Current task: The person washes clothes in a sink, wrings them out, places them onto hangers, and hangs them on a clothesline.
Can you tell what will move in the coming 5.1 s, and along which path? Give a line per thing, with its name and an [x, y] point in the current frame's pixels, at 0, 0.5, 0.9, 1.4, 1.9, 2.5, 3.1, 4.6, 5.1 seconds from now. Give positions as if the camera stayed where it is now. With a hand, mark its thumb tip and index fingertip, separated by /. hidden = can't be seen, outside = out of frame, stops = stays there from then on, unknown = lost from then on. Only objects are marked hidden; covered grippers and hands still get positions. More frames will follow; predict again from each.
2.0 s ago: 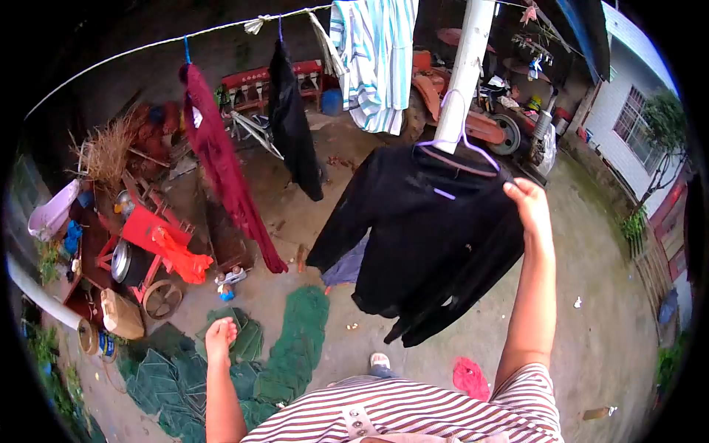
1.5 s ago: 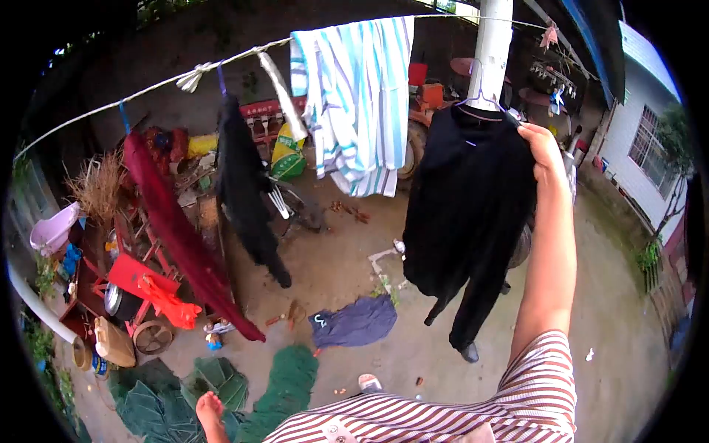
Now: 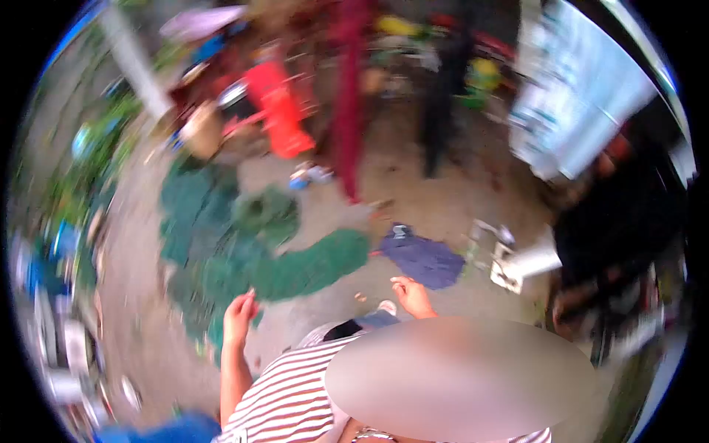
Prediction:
left hand: [250, 300]/[254, 297] [195, 419]/[196, 414] [174, 433]/[175, 430] [143, 433]/[145, 430] [91, 392]/[92, 390] [75, 370]/[76, 369] [54, 335]/[55, 334] [36, 329]/[38, 328] unknown
right hand: [398, 284]/[396, 280] [220, 338]/[216, 337] [159, 344]/[160, 344] [91, 367]/[91, 367] [87, 343]/[88, 343] [67, 316]/[68, 316] [62, 294]/[63, 294] [38, 300]/[39, 302] [31, 303]/[29, 307]

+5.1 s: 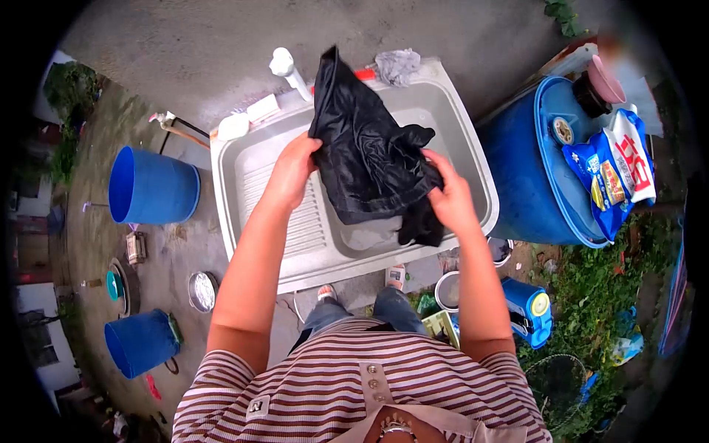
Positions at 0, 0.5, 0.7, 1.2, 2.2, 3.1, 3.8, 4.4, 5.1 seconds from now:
black shorts: [371, 155] [389, 179] [386, 174] [384, 175] [355, 96] [374, 159] [358, 122] [175, 141] [265, 218]
left hand: [317, 140]/[332, 138] [389, 218]/[385, 186] [381, 209]/[380, 178] [378, 202]/[377, 182] [252, 69]/[258, 58] [371, 203]/[375, 184] [233, 100]/[243, 91] [70, 82]/[82, 67] [264, 236]/[281, 242]
right hand: [430, 189]/[424, 151] [394, 201]/[394, 181] [389, 192]/[391, 174] [398, 194]/[394, 176] [466, 100]/[465, 72] [401, 192]/[395, 174] [466, 84]/[450, 73] unknown

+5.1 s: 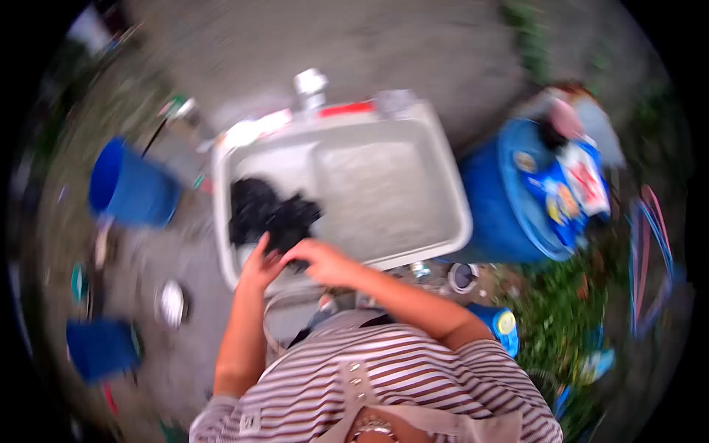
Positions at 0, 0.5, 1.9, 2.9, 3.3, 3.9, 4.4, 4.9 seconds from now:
black shorts: [271, 216] [282, 234] [279, 237] [232, 242] [244, 237] [269, 218] [265, 196] [224, 174]
blue clothes hanger: hidden hidden [577, 256] [259, 177] [265, 274] [311, 243] [310, 153] [251, 104]
left hand: [263, 236]/[275, 246] [245, 220]/[259, 214] [234, 232]/[231, 219] [206, 247]/[201, 229] [235, 238]/[223, 232] [259, 218]/[249, 211] [242, 201]/[231, 196] [177, 144]/[171, 143]
right hand: [310, 271]/[285, 261] [610, 258]/[612, 249] [614, 277]/[614, 270] [251, 234]/[237, 239] [255, 231]/[256, 224] [292, 177]/[298, 183] [304, 104]/[308, 105] [288, 165]/[287, 155]

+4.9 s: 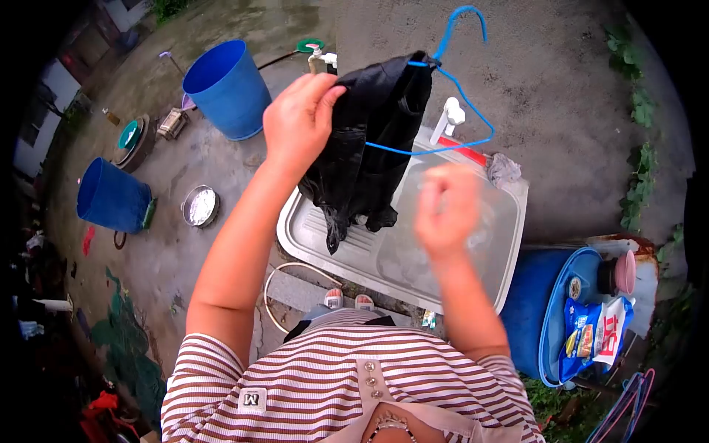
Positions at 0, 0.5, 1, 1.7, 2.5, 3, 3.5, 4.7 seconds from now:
black shorts: [366, 144] [360, 119] [325, 140] [159, 192] [118, 351] [133, 383] [110, 375] [74, 351]
blue clothes hanger: [427, 105] [442, 73] [379, 82] [119, 163] [96, 351] [119, 392] [103, 388] [69, 365]
left hand: [341, 89]/[334, 84] [319, 39]/[311, 34] [247, 63]/[244, 55] unknown
right hand: [428, 177]/[433, 169] [368, 166]/[383, 143] [402, 176]/[397, 175] [399, 194]/[384, 179] [252, 211]/[249, 213] [187, 220]/[187, 223] [105, 264]/[106, 266] [70, 264]/[72, 266]

